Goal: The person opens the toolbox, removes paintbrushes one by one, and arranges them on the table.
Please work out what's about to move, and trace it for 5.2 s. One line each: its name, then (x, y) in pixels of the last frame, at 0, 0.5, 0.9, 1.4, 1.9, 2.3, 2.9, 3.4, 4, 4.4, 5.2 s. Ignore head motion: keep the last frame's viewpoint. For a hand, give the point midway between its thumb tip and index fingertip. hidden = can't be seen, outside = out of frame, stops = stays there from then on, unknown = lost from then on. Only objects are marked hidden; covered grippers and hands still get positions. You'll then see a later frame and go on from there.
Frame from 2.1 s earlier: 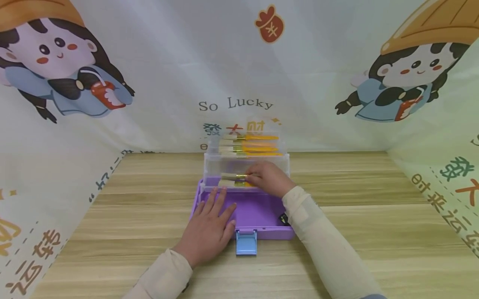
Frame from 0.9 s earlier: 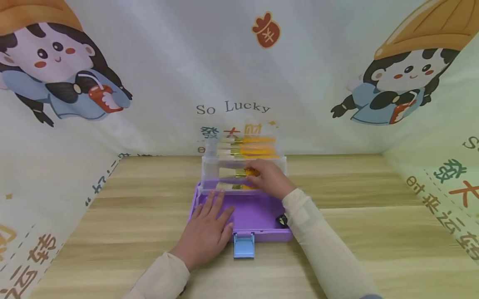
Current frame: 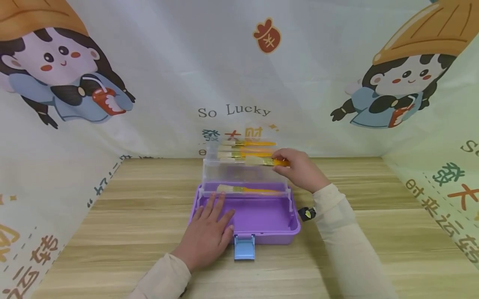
paintbrush with orange handle: (276, 162) (306, 169) (320, 174) (325, 179) (325, 184) stops
right hand: (264, 163) (291, 169) (302, 173) (308, 178) (309, 183) (308, 184) (308, 184) (288, 167) (252, 175) (240, 183) (236, 189)

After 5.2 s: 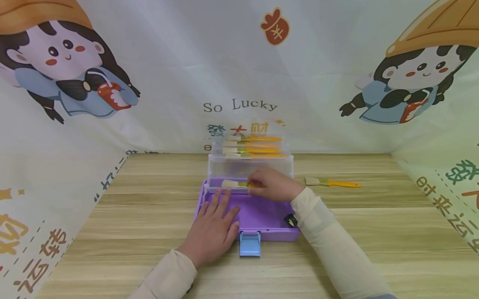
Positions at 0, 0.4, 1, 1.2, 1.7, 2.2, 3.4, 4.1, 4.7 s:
paintbrush with orange handle: (253, 185) (253, 185) (252, 183) (252, 182) (252, 179) (252, 179) (257, 167) (301, 173) (336, 187)
right hand: (242, 186) (241, 185) (240, 181) (240, 181) (240, 177) (240, 180) (246, 168) (287, 174) (318, 186)

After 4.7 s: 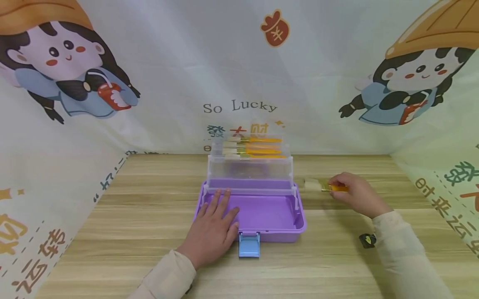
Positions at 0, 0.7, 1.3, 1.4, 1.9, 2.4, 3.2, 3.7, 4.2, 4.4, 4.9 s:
paintbrush with orange handle: (335, 188) (340, 197) stops
right hand: (317, 187) (323, 195) (319, 194) (319, 193) (318, 193) (313, 178) (264, 153) (246, 157) stops

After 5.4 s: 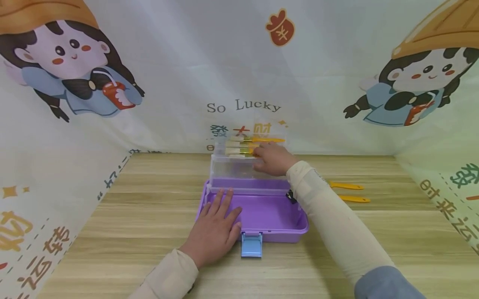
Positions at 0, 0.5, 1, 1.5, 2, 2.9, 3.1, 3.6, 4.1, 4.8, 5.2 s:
paintbrush with orange handle: (256, 155) (256, 153) (257, 153) (259, 153) (269, 151) (309, 165) (317, 172) (335, 193) (347, 205) (345, 210) (346, 210)
right hand: (247, 160) (246, 159) (247, 157) (247, 155) (255, 154) (293, 166) (299, 173) (315, 192) (326, 203) stops

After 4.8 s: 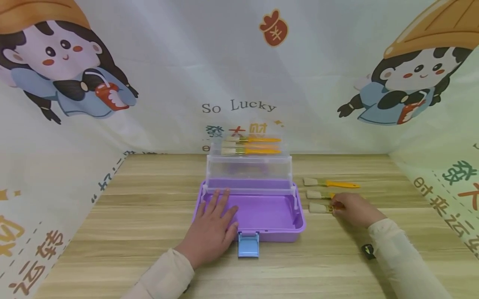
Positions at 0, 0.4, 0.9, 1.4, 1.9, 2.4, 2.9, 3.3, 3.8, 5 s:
left hand: (232, 210) (233, 202) (236, 196) stops
right hand: (319, 206) (321, 205) (283, 168) (248, 153) (237, 152) (238, 150) (239, 151) (240, 151) (239, 150) (235, 158)

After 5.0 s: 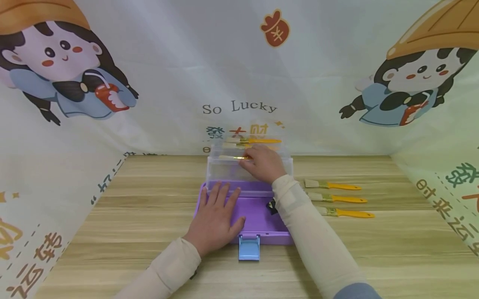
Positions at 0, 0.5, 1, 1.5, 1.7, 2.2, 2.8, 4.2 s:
paintbrush with orange handle: (250, 158) (250, 157) (250, 156) (250, 154) (250, 154) (250, 151) (260, 150) (331, 191)
right hand: (236, 159) (236, 157) (236, 156) (236, 155) (235, 155) (235, 152) (244, 152) (307, 190)

